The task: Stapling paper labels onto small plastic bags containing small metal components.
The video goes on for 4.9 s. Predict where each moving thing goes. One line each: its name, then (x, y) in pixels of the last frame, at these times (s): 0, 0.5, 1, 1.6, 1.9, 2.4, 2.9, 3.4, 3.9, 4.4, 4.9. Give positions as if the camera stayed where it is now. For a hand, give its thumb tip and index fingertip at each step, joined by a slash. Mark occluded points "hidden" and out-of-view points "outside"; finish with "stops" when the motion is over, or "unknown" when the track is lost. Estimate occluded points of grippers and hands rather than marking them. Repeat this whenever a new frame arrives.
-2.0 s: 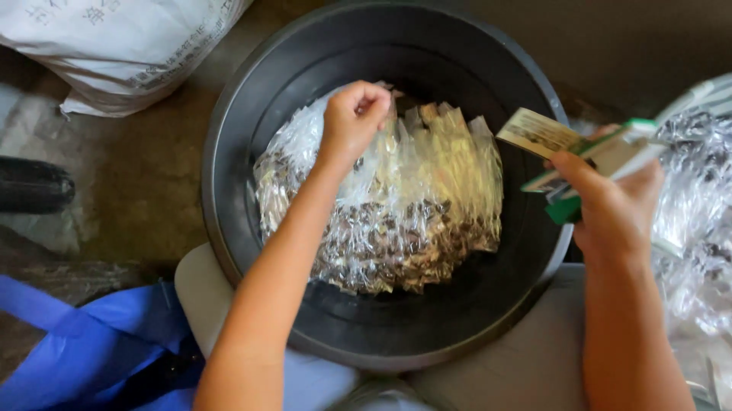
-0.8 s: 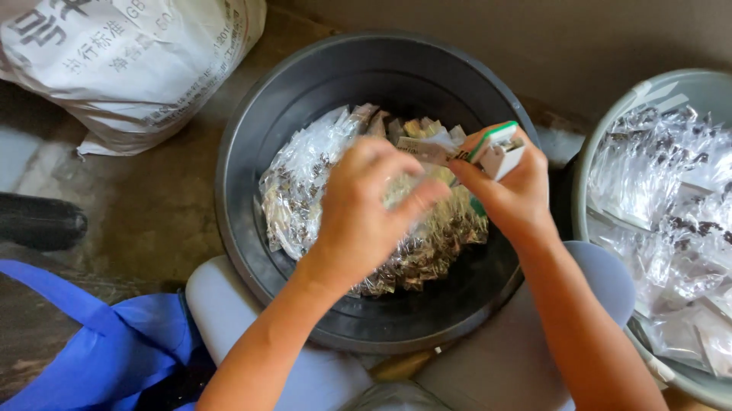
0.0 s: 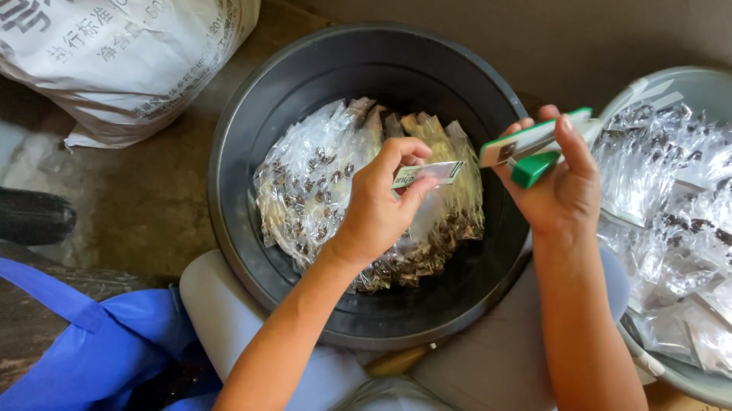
green and white stapler: (540, 145) (476, 155) (566, 135) (566, 139) (510, 146) (532, 134) (523, 151) (526, 162) (545, 138) (494, 153) (583, 145)
printed paper label: (428, 175) (437, 195) (507, 122) (500, 133) (458, 148) (455, 132) (460, 154) (453, 160) (433, 167) (448, 188) (524, 137)
small clear plastic bag of parts: (428, 211) (442, 229) (466, 161) (492, 166) (469, 174) (445, 168) (433, 192) (434, 189) (428, 196) (446, 216) (503, 162)
small clear plastic bag of parts: hidden hidden hidden (392, 146) (414, 115) (431, 156) (429, 172) (425, 183) (426, 195) (443, 216) (492, 154)
left hand: (437, 178)/(432, 156) (461, 198)/(446, 183) (470, 132)/(463, 129) (387, 157)/(378, 168) (410, 136)/(392, 135) (442, 150)/(418, 104) (449, 169)/(429, 91) (437, 198)/(439, 155) (439, 173)/(429, 162) (456, 197)/(442, 184) (377, 84)/(378, 80)
right hand: (551, 124)/(544, 112) (484, 113)/(480, 140) (523, 144)/(545, 123) (524, 147)/(540, 136) (476, 156)/(501, 142) (480, 149)/(507, 130) (474, 173)/(490, 155) (474, 178)/(496, 160) (515, 116)/(519, 129) (478, 131)/(485, 147) (553, 157)/(571, 135)

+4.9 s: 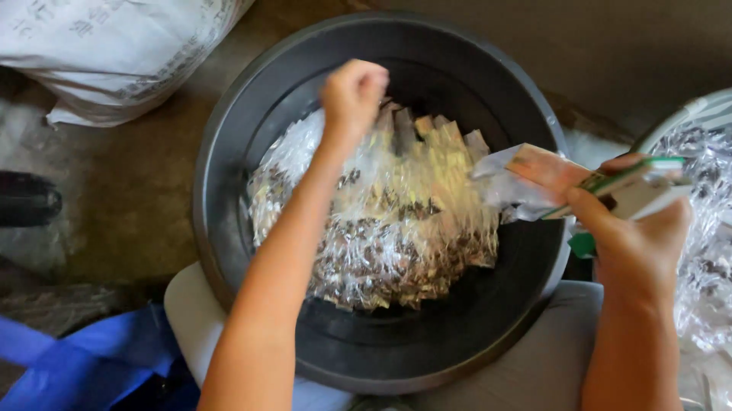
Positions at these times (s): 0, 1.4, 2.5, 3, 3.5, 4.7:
green and white stapler: (618, 192) (555, 186) (530, 156) (532, 156) (523, 170) (510, 173)
printed paper label: (549, 171) (484, 163) (463, 196) (459, 201) (453, 201) (450, 213)
small clear plastic bag of parts: (520, 194) (473, 241) (457, 284) (461, 275) (462, 269) (454, 281)
small clear plastic bag of parts: (509, 185) (474, 236) (457, 284) (458, 276) (460, 269) (451, 282)
small clear plastic bag of parts: hidden (457, 269) (453, 286) (454, 279) (456, 272) (447, 285)
left hand: (386, 86)/(388, 81) (480, 259)/(442, 208) (469, 213)/(470, 199) (469, 216)/(452, 211) (471, 215)/(458, 209) (466, 225)/(460, 226)
right hand: (580, 200)/(605, 178) (499, 192)/(526, 180) (532, 124)/(520, 155) (540, 116)/(532, 155) (532, 129)/(520, 163) (529, 132)/(514, 162)

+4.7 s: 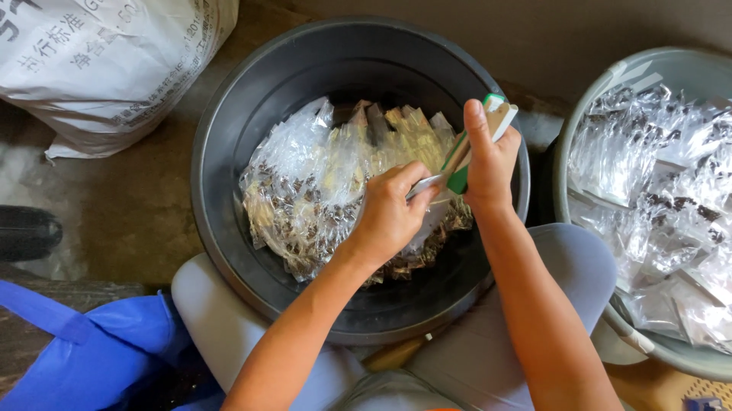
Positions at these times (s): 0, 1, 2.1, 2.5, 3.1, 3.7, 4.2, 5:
green and white stapler: (471, 144) (468, 174) (411, 218) (411, 162) (451, 144) (448, 188) (431, 169) (437, 202)
printed paper label: (424, 185) (411, 202) stops
small clear plastic bag of parts: (426, 223) (390, 242) (387, 266) stops
small clear plastic bag of parts: (423, 224) (389, 242) (386, 266) stops
small clear plastic bag of parts: (421, 227) (388, 244) (385, 267) stops
left hand: (438, 190)/(432, 190) (413, 202)/(394, 169) (409, 142)/(399, 166) (375, 159)/(400, 166) (378, 158)/(400, 162) (432, 165)/(426, 150) (399, 152)/(405, 149) (365, 176)/(375, 167)
right hand: (480, 105)/(474, 134) (503, 130)/(465, 151) (416, 175)/(400, 208) (415, 186)/(417, 184) (440, 177)/(451, 170) (438, 193)/(438, 178) (422, 187)/(437, 169) (436, 177)/(434, 186)

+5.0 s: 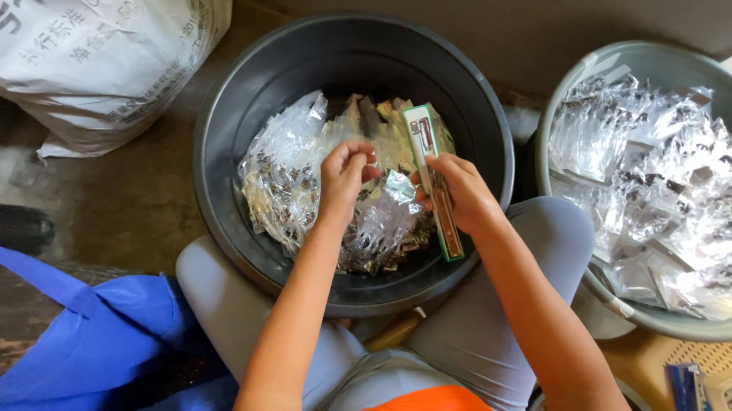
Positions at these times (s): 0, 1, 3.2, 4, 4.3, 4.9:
green and white stapler: (432, 177) (403, 189) (391, 166) (430, 240) (422, 257) (417, 270)
strip of staples: hidden hidden outside (577, 289) (465, 221) (459, 231)
left hand: (365, 155)/(374, 147) (387, 130)/(418, 160) (388, 164)/(405, 184) (451, 229)/(460, 209) (447, 250)/(461, 228) (443, 256)/(456, 242)
right hand: (431, 152)/(429, 162) (450, 187)/(421, 188) outside (651, 256)/(657, 232) (488, 222)/(469, 213) (481, 230)/(465, 224)

